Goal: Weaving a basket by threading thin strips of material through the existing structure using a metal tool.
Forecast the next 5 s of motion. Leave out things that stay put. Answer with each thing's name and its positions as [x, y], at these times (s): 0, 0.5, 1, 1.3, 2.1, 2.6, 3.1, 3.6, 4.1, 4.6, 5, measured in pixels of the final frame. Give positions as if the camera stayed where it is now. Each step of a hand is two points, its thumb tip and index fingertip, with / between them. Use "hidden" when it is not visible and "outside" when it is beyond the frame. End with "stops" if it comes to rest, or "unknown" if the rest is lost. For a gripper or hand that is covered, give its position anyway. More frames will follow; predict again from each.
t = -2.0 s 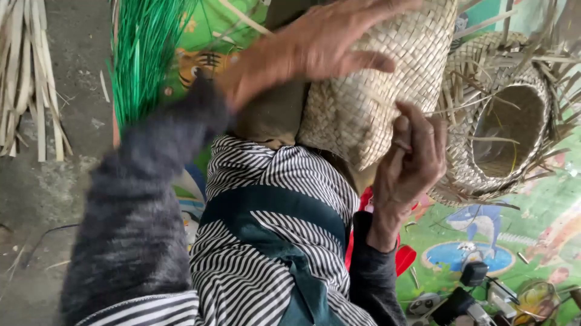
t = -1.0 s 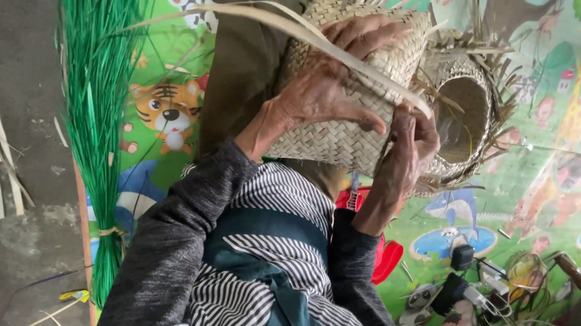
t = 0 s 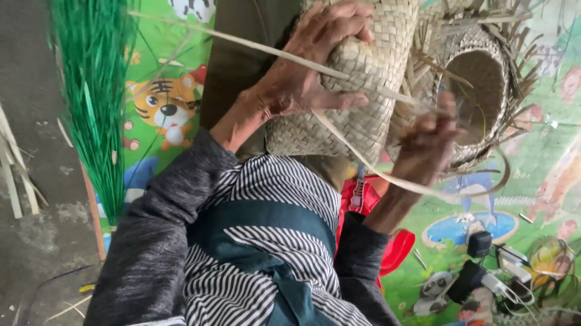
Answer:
closed woven straw basket: [347, 80] [348, 79] [347, 81] [347, 80] [347, 82] [347, 83] [345, 85] [345, 87] [352, 83] [358, 86] [345, 90]
metal weaving needle with red handle: [447, 95] [423, 98] [426, 97] [427, 96] [424, 102] [419, 97] [427, 95] [430, 96] [437, 117] [386, 128] [353, 106]
long pale straw strip: [427, 191] [421, 256] [433, 236] [396, 272] [417, 283] [417, 235] [453, 260] [461, 265] [390, 266] [350, 299] [321, 283]
left hand: [365, 99]/[371, 19] [370, 102]/[365, 23] [369, 103]/[365, 22] [369, 103]/[364, 18] [370, 103]/[353, 24] [363, 102]/[352, 22] [362, 103]/[353, 28] [362, 103]/[350, 33] [364, 101]/[358, 42] [351, 84]/[350, 49] [319, 82]/[314, 49]
right hand: [457, 135]/[451, 96] [393, 92]/[394, 98] [409, 107]/[407, 89] [401, 95]/[398, 94] [401, 98]/[400, 102] [390, 94]/[389, 97] [404, 98]/[394, 99] [407, 101]/[396, 104] [411, 117]/[416, 125] [396, 141]/[401, 133] [368, 120]/[360, 109]

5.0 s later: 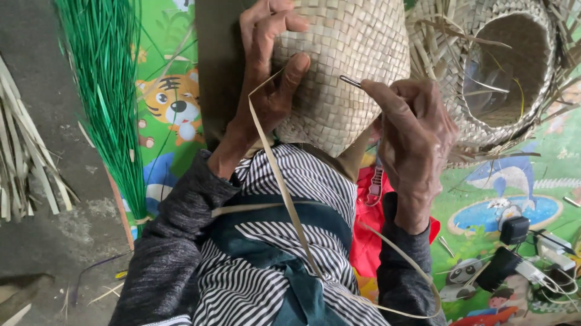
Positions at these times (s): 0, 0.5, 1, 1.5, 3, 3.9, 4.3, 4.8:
closed woven straw basket: [343, 68] [326, 54] [315, 45] [325, 53] [331, 44] stops
metal weaving needle with red handle: [358, 85] [323, 69] [329, 78] [330, 81] [346, 74] stops
long pale straw strip: [322, 276] [312, 255] [320, 240] [312, 250] [404, 213] [401, 230] [326, 231] [224, 49]
left hand: [312, 61]/[306, 25] [289, 45]/[279, 12] [277, 44]/[281, 14] [304, 71]/[289, 24] [316, 72]/[310, 10] outside [245, 10]/outside [278, 145]/[269, 110]
right hand: [376, 100]/[366, 88] [348, 88]/[331, 69] [353, 98]/[336, 76] [357, 97]/[334, 81] [274, 133]/[327, 31] [292, 211]/[305, 176] [291, 92]/[290, 90] [268, 140]/[256, 69]

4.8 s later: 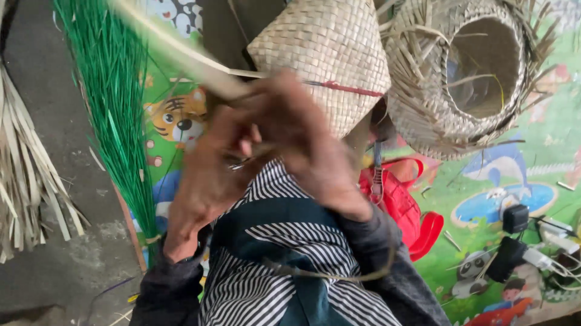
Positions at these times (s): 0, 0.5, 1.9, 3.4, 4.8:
closed woven straw basket: [322, 59] [322, 59] [322, 59] [300, 78] [302, 83]
metal weaving needle with red handle: [340, 88] [340, 88] [340, 88] [307, 101] [315, 101]
long pale straw strip: [218, 80] [97, 234] [143, 103] [139, 103] [138, 126]
left hand: [274, 159]/[263, 128] [258, 134]/[276, 135] [262, 137]/[264, 143] [256, 96]/[238, 103] [269, 103]/[247, 107]
right hand: [264, 154]/[247, 95] [128, 221]/[102, 222] [283, 159]/[297, 168] [297, 100]/[323, 100] [297, 103]/[328, 101]

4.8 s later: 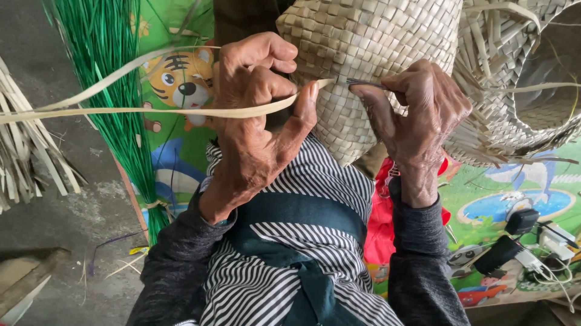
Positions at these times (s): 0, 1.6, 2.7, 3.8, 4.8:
closed woven straw basket: [368, 63] [379, 65] [376, 90] [413, 56] [402, 66]
metal weaving needle with red handle: [372, 84] [367, 73] hidden [400, 85] [400, 90]
long pale straw strip: [136, 110] [259, 40] hidden [173, 116] [179, 175]
left hand: [318, 90]/[290, 98] [344, 81]/[326, 63] [388, 101]/[359, 28] [346, 44]/outside [342, 44]/outside
right hand: [348, 82]/[390, 89] [351, 83]/[365, 93] unknown

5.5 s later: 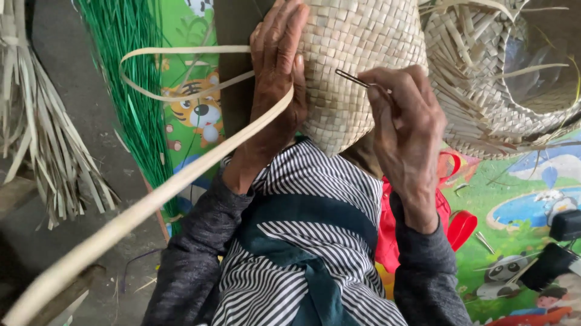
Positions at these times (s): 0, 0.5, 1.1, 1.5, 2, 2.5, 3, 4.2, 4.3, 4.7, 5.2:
closed woven straw basket: [356, 63] [361, 71] [354, 74] [362, 71] [367, 73] [369, 75] [370, 70] [360, 54] [359, 54] [354, 60] [361, 65]
metal weaving needle with red handle: [359, 81] [346, 87] [342, 84] [341, 85] [348, 83] [375, 88] [407, 89] [361, 48] [362, 47] [367, 51] hidden
long pale straw strip: [172, 187] [184, 201] [174, 199] [164, 124] [155, 80] [175, 49] [195, 50] [212, 51] [165, 43] [154, 53] [375, 70]
left hand: [306, 59]/[306, 15] [306, 60]/[306, 18] [306, 62]/[305, 24] [323, 76]/[307, 20] [318, 78]/[313, 23] [320, 76]/[314, 49] [341, 75]/[352, 62] [182, 46]/[183, 57] [110, 25]/[125, 34] [67, 3]/outside [355, 101]/[346, 8]
right hand: [366, 91]/[360, 85] [377, 103]/[359, 88] [369, 85]/[353, 84] [368, 97]/[349, 84] [372, 84]/[356, 79] [394, 113]/[384, 90] [370, 123]/[402, 84] [353, 68]/[354, 76] [352, 68]/[354, 76] [352, 72]/[352, 80] [405, 76]/[408, 88]

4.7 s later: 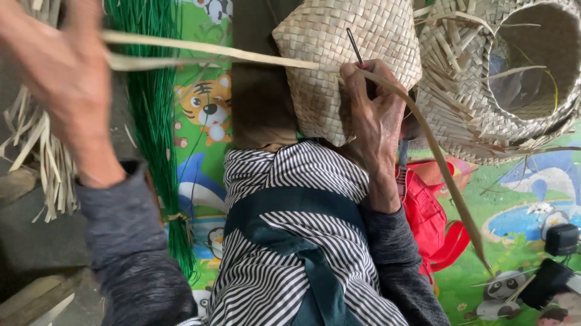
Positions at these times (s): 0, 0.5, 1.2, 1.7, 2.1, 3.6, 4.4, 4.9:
closed woven straw basket: [345, 59] [351, 63] [350, 65] [353, 71] [352, 73] [350, 65] [351, 64] [353, 71]
metal weaving needle with red handle: [356, 51] hidden hidden [353, 90] [351, 90] [351, 84] [343, 78] [347, 83]
long pale straw strip: [172, 43] [365, 72] [217, 57] [229, 37] [232, 36] [236, 28] [228, 49] [298, 59]
left hand: [102, 0]/outside [346, 96]/[337, 13] [327, 52]/[323, 54] [305, 58]/[309, 55] [305, 59]/[309, 59] [297, 63]/[305, 40] [166, 56]/[150, 4] [280, 58]/[266, 67]
right hand: [343, 67]/[344, 78] [391, 77]/[394, 88] [408, 103]/[405, 67] [365, 122]/[361, 96] [367, 124]/[360, 94] [358, 93]/[355, 82] [350, 88]/[355, 80] [348, 91]/[360, 87]

